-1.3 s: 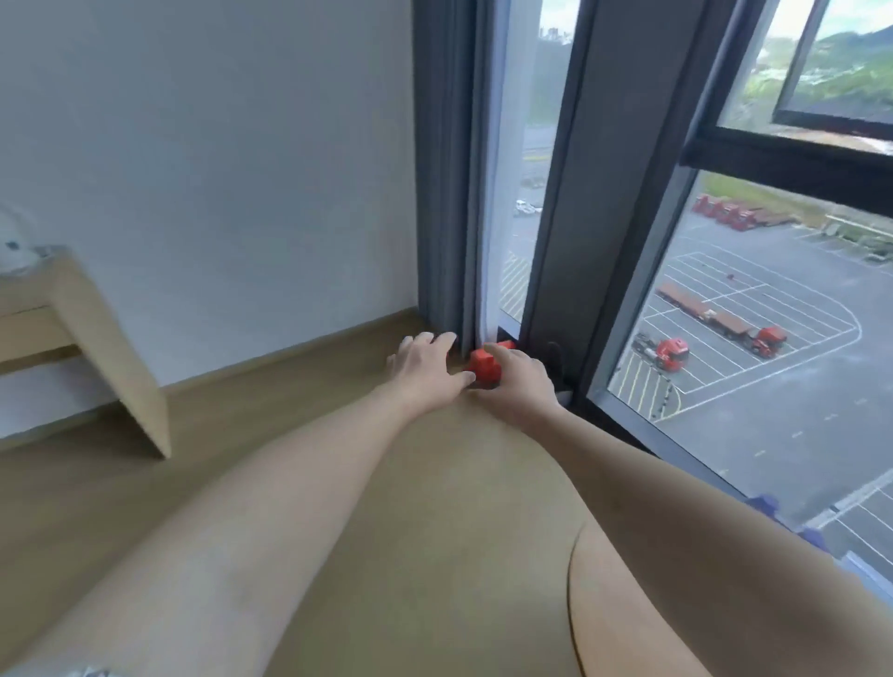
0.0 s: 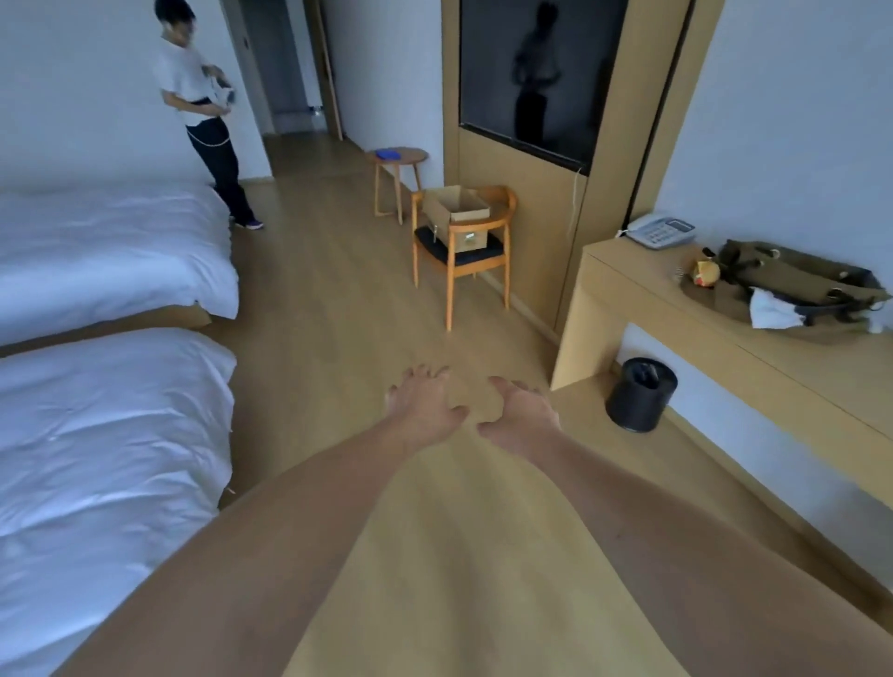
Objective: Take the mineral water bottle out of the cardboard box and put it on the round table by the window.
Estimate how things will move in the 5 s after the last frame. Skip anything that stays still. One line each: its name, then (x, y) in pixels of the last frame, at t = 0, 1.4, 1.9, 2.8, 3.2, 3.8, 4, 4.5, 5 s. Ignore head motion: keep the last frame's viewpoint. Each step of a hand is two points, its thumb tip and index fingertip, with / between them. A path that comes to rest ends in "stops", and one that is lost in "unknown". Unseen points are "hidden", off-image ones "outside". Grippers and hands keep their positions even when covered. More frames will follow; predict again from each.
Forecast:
left hand: (468, 407)/(448, 369) (379, 205)/(374, 197) (400, 184)/(399, 181) (437, 177)/(439, 176) (447, 189)/(452, 191) (441, 212)/(454, 217) (443, 215)/(454, 221) (443, 219)/(452, 225) (442, 204)/(454, 213)
right hand: (481, 427)/(489, 376) (387, 208)/(393, 201) (407, 194)/(414, 192) (444, 189)/(452, 195) (449, 199)/(456, 206) (466, 215)/(483, 217) (464, 221)/(482, 222) (465, 225)/(480, 226) (458, 213)/(469, 222)

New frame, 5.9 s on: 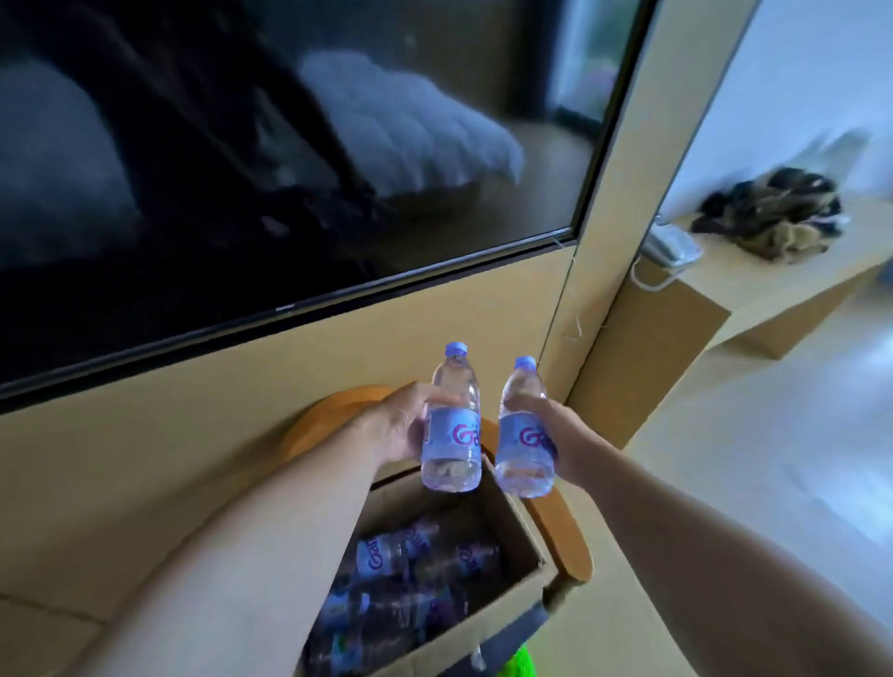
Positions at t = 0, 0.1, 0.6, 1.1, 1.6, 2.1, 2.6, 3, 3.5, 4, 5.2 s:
clear water bottle with blue cap: (452, 423) (495, 411) outside outside outside outside outside outside outside outside outside
clear water bottle with blue cap: (525, 433) (572, 430) outside outside outside outside outside outside outside outside outside
left hand: (472, 414)/(472, 413) (535, 398)/(523, 403) outside outside outside outside outside outside outside outside outside
right hand: (504, 408)/(509, 418) (562, 390)/(556, 410) outside outside outside outside outside outside outside outside outside

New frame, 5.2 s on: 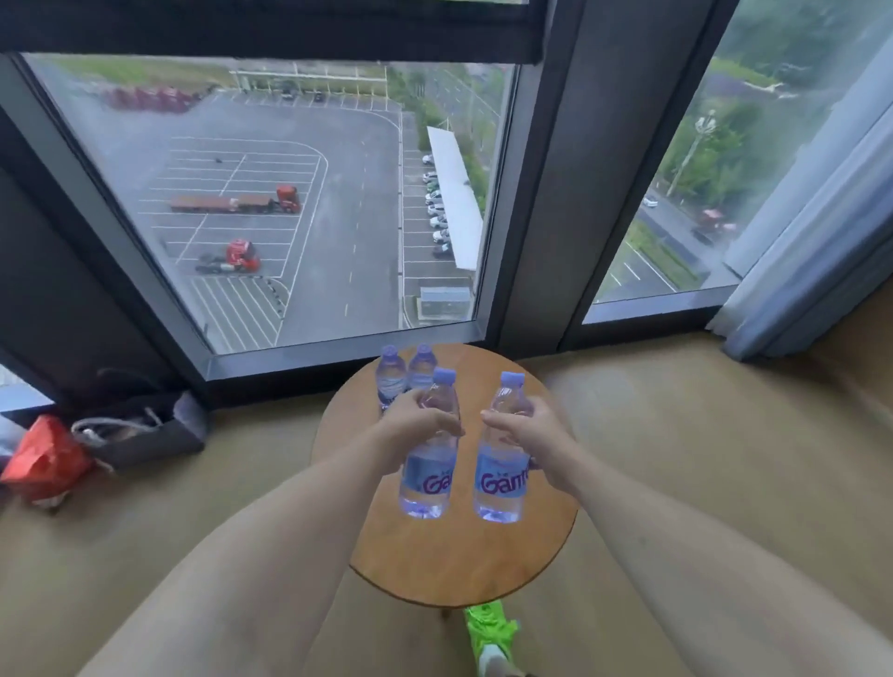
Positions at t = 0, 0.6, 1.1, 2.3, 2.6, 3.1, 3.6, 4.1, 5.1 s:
clear water bottle with blue cap: (431, 449) (434, 416) (430, 403) (460, 402) (477, 389) (484, 363) (485, 355) (488, 348) (488, 348)
clear water bottle with blue cap: (504, 452) (481, 385) (464, 366) (457, 354) stops
left hand: (465, 434)/(452, 416) (448, 420)/(434, 398) (442, 412)/(432, 384) (471, 410)/(459, 388) (461, 400)/(449, 374) (446, 414)/(422, 397) (442, 416)/(420, 399) (440, 396)/(423, 381) (152, 538)/(69, 522)
right hand: (479, 411)/(498, 409) (465, 383)/(484, 376) (450, 362)/(469, 358) (460, 400)/(456, 385) (473, 379)/(480, 371) (480, 355)/(489, 348) (480, 348)/(490, 342) (476, 359)/(490, 352) (164, 543)/(134, 491)

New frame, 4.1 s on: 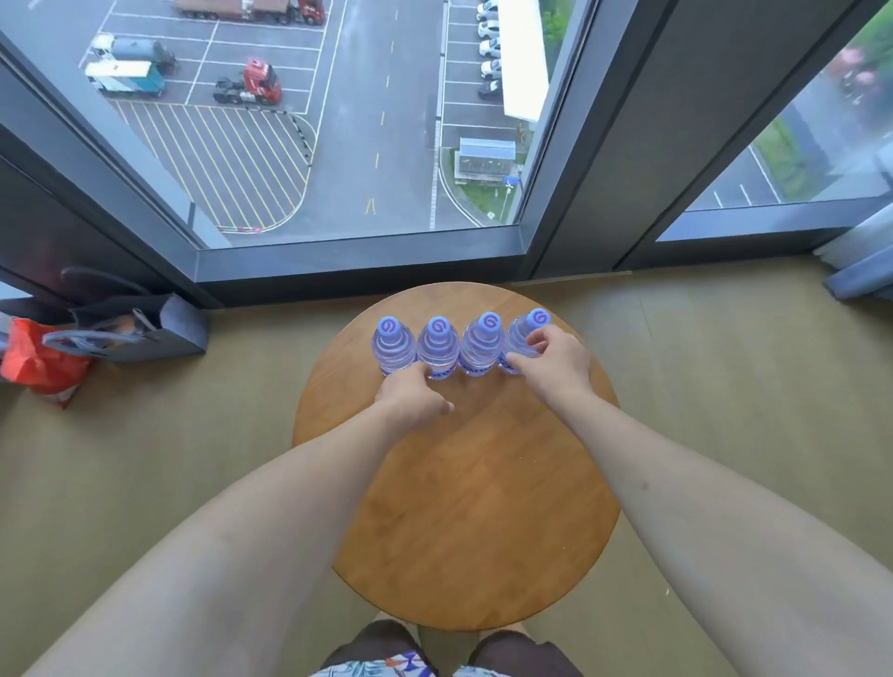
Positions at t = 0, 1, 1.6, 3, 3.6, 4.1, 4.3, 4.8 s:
left hand: (453, 405)/(431, 372) outside unknown
right hand: (509, 355)/(530, 341) outside unknown

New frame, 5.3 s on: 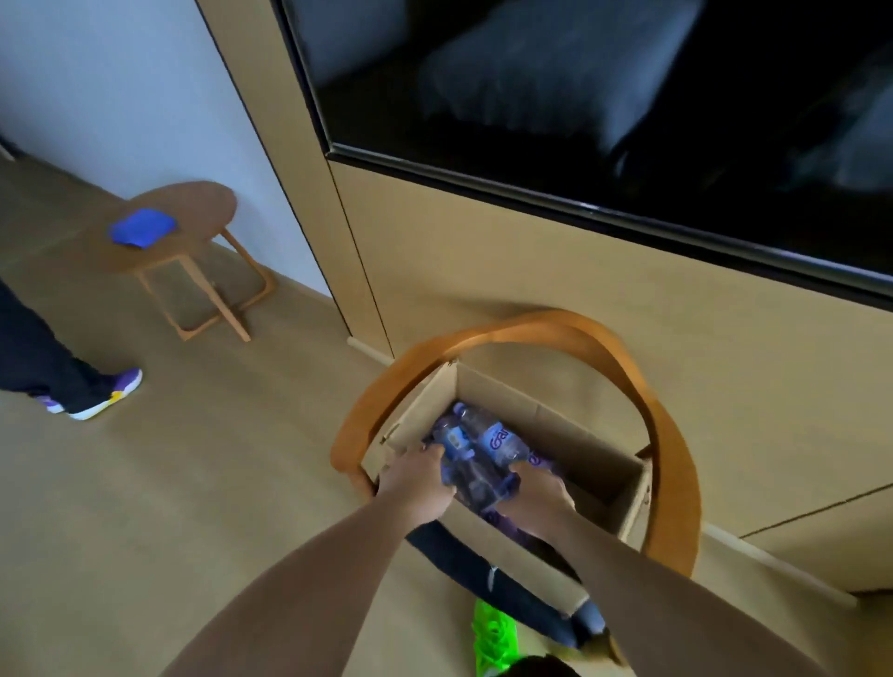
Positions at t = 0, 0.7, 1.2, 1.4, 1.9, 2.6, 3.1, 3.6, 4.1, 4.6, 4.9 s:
clear water bottle with pink-lettered label: (495, 438) (495, 438) (495, 438) (490, 436) (486, 445) (556, 441) outside hidden hidden hidden hidden
clear water bottle with blue cap: (477, 484) (477, 484) (490, 490) (486, 490) (500, 495) (606, 496) outside hidden hidden hidden hidden
left hand: (455, 483)/(445, 457) (454, 469)/(458, 451) (460, 449)/(465, 435) (490, 424)/(480, 435) (506, 427)/(483, 436) (555, 449)/(566, 450) outside unknown
right hand: (494, 500)/(510, 469) (482, 492)/(508, 476) (483, 510)/(505, 482) (483, 507)/(506, 480) (490, 505)/(510, 485) (579, 484)/(620, 494) outside unknown

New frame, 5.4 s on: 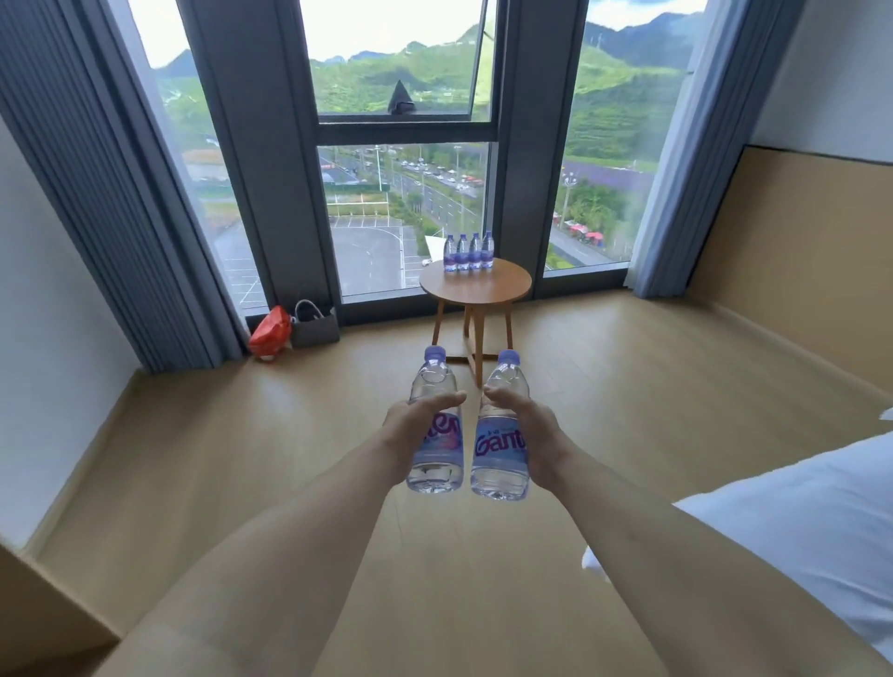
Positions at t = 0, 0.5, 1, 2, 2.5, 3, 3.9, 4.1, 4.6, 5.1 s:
clear water bottle with pink-lettered label: (435, 426) (428, 311) (453, 261) (465, 229) (470, 234) (457, 243) stops
clear water bottle with blue cap: (501, 430) (467, 316) (483, 266) (481, 232) (485, 230) (472, 245) (471, 250) (471, 250) (471, 251) (470, 243)
left hand: (470, 397)/(451, 407) (449, 287)/(440, 304) (470, 242)/(463, 261) (473, 214)/(467, 227) (475, 228)/(470, 229) (463, 244)/(455, 242) stops
right hand: (482, 392)/(487, 399) (455, 290)/(461, 302) (473, 248)/(475, 261) (473, 218)/(474, 229) (473, 221)/(481, 228) (469, 245)/(469, 245) (470, 251)/(470, 250) (469, 252)/(470, 250) (468, 252)/(472, 249) (472, 242)/(473, 240)

